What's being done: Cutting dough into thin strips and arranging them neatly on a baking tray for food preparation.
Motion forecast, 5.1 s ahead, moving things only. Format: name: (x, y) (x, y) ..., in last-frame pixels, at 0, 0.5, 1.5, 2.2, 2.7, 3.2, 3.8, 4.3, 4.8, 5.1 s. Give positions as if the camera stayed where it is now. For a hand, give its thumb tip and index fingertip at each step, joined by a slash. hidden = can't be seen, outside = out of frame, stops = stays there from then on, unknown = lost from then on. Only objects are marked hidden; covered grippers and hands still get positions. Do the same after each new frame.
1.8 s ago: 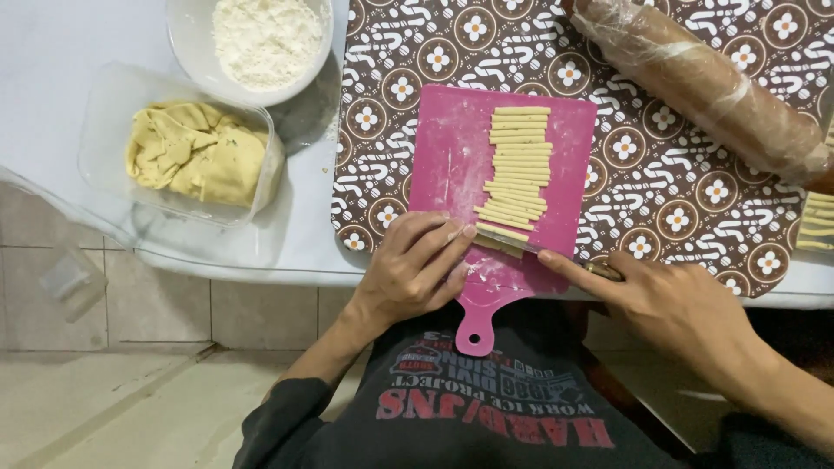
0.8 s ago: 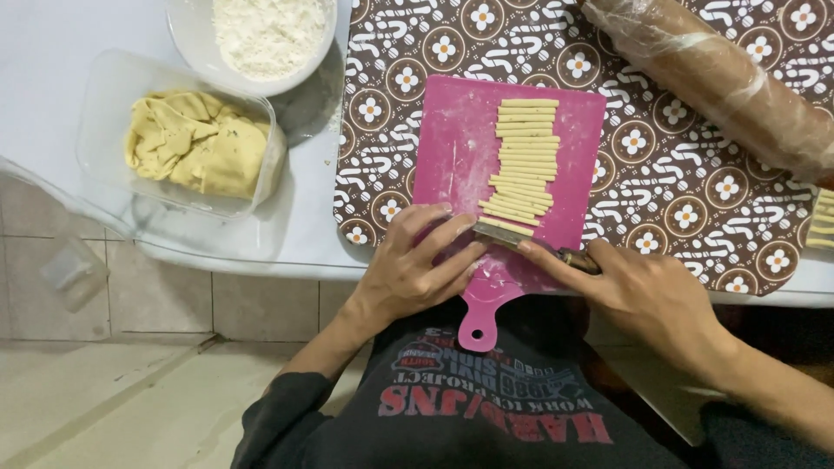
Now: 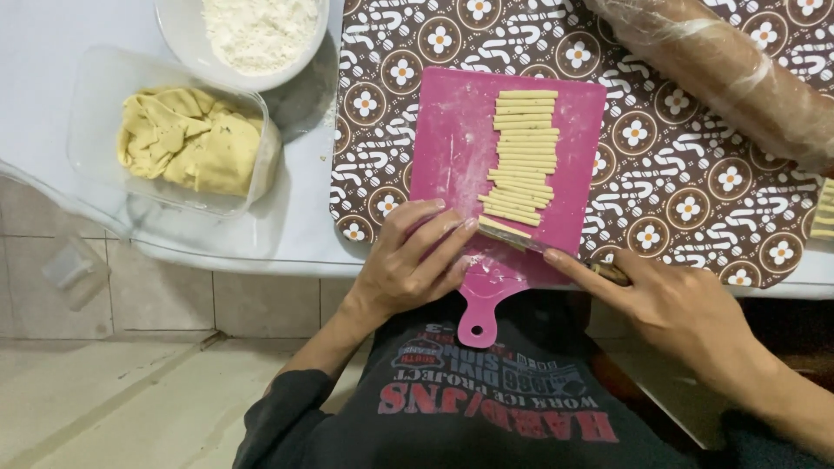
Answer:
wooden-handled knife: (558, 257) (558, 260) (553, 253) (539, 246) (540, 244) (541, 238) (550, 256) (542, 259) (543, 258) (540, 251)
left hand: (470, 257)/(470, 223) (469, 253)/(473, 224) (477, 261)/(478, 235) (475, 260)/(472, 239) (475, 259)/(471, 228) (475, 261)/(465, 224) (465, 251)/(464, 219) (466, 252)/(465, 218) (470, 250)/(466, 215) (469, 252)/(454, 211)
right hand: (638, 278)/(556, 256) (628, 284)/(553, 260) (626, 298)/(552, 247) (618, 265)/(526, 251) (593, 293)/(534, 234) (619, 265)/(542, 240) (624, 285)/(550, 251) (589, 304)/(540, 258) (599, 310)/(543, 247) (591, 316)/(548, 245)

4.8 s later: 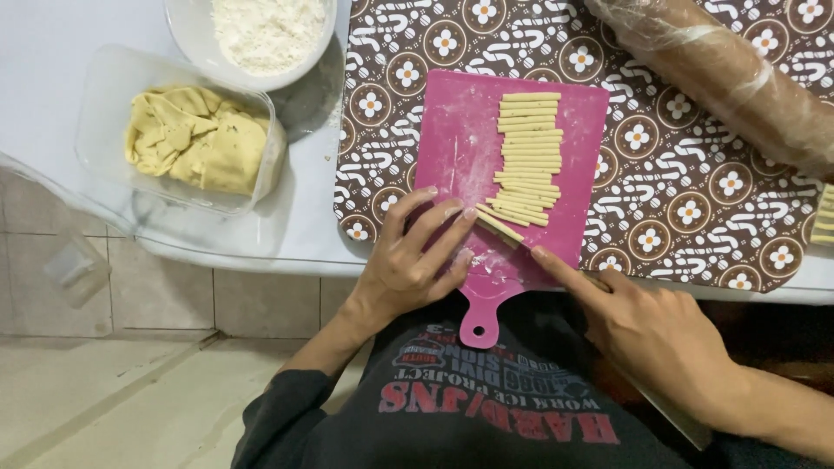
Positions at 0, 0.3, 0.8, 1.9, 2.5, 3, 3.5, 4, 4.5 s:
wooden-handled knife: (545, 258) (541, 252) (524, 244) (634, 103) outside outside hidden hidden hidden
plastic-wrapped wooden rolling pin: (719, 78) (719, 78) (719, 78) (719, 78) (719, 78) (719, 78) (721, 50) (629, 2) (626, 10)
left hand: (472, 249)/(469, 214) (471, 251)/(457, 210) (472, 253)/(458, 218) (468, 247)/(467, 208) (455, 207)/(444, 159) (459, 201)/(444, 150) (454, 200)/(439, 148) (456, 207)/(444, 155) (454, 204)/(440, 155)
right hand: (600, 311)/(544, 247) (592, 317)/(549, 245) (572, 297)/(534, 243) (665, 185)/(649, 111) (828, 27)/outside (807, 30)/outside (692, 97)/(724, 13) (608, 48)/outside (612, 58)/outside

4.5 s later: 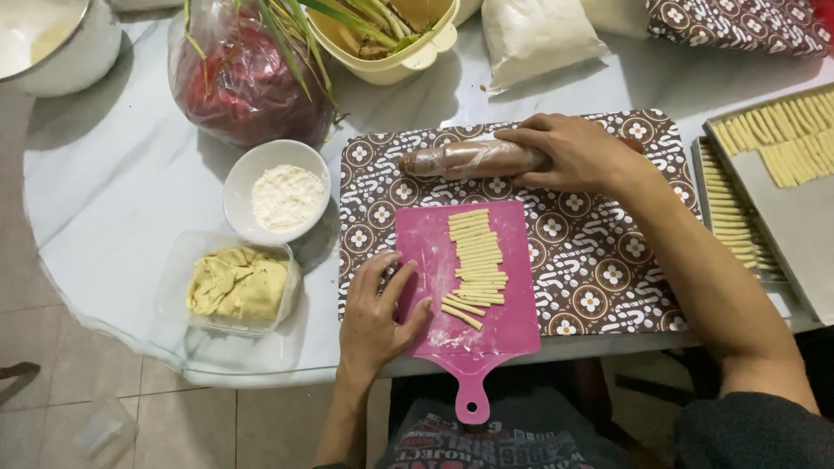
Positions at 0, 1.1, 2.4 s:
plastic-wrapped wooden rolling pin: (519, 156) (516, 179) (491, 177)
right hand: (515, 185)/(503, 142) (522, 194)/(524, 160) (468, 164)/(469, 132)

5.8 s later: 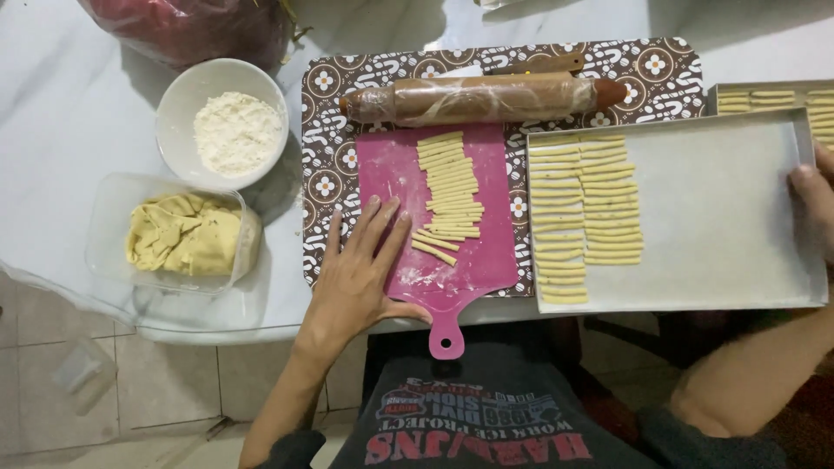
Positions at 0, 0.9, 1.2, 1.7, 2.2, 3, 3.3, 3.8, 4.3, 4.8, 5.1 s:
metal baking tray, partly filled: (675, 212) (635, 188) (634, 188) (624, 189) stops
pink cutting board: (437, 215) (430, 201) (427, 200) (419, 201) stops
thin dough strip: (434, 253) (434, 253) (434, 253) (434, 253) (434, 253) (392, 242) (395, 243) (413, 242) (542, 244) (582, 234) (580, 234)
left hand: (434, 322)/(407, 214) (426, 307)/(394, 197) (423, 305)/(390, 195) (414, 306)/(382, 197) (399, 222)/(392, 192) (403, 244)/(404, 229) (405, 242)/(402, 234) (404, 242)/(407, 240) (517, 251)/(518, 254) (539, 231)/(545, 237) (540, 249)/(537, 247)
right hand: (798, 174)/(797, 144) (753, 147)/(739, 118) (750, 147)/(735, 116) (739, 150)/(725, 125) unknown

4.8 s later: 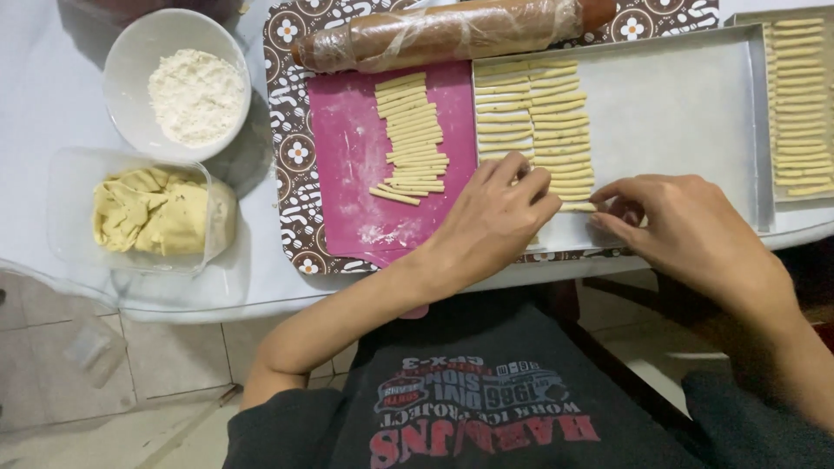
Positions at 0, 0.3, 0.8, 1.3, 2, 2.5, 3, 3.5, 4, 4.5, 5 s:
thin dough strip: (394, 197) (394, 197) (394, 197) (394, 197) (394, 197) (394, 197) (394, 202) (394, 204) (392, 207) (420, 214) (572, 224)
left hand: (530, 201)/(536, 208) (530, 221)/(527, 218) (535, 235)/(536, 216) (540, 239)/(547, 215) (530, 243)/(534, 219) (384, 183)/(371, 171) (375, 205)/(375, 197) (377, 206)/(377, 200) (377, 209)/(380, 200) (406, 213)/(409, 210) (541, 218)/(547, 226)
right hand: (596, 223)/(601, 211) (600, 223)/(610, 217) (587, 216)/(602, 214) (585, 215)/(605, 215) (593, 217)/(608, 216) (513, 219)/(523, 210) (425, 219)/(425, 214) (410, 212)/(419, 209) (411, 213)/(415, 213) (439, 227)/(444, 224) (586, 233)/(597, 231)

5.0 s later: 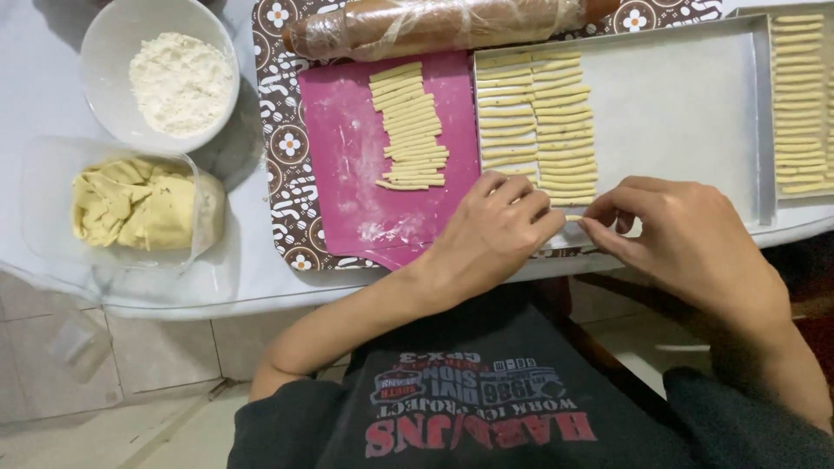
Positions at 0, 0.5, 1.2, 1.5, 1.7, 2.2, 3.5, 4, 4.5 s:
left hand: (541, 212)/(547, 220) (555, 230)/(536, 234) (554, 250)/(545, 216) (556, 255)/(547, 211) (557, 258)/(545, 212) (557, 258)/(546, 214) (380, 188)/(375, 176) (385, 188)/(378, 182) (386, 191)/(377, 188)
right hand: (586, 227)/(597, 225) (600, 219)/(607, 216) (603, 216)/(612, 213) (596, 216)/(609, 213) (597, 215)/(608, 210) (598, 214)/(609, 209) (618, 205)/(631, 205) (599, 214)/(606, 213) (584, 215)/(596, 207)

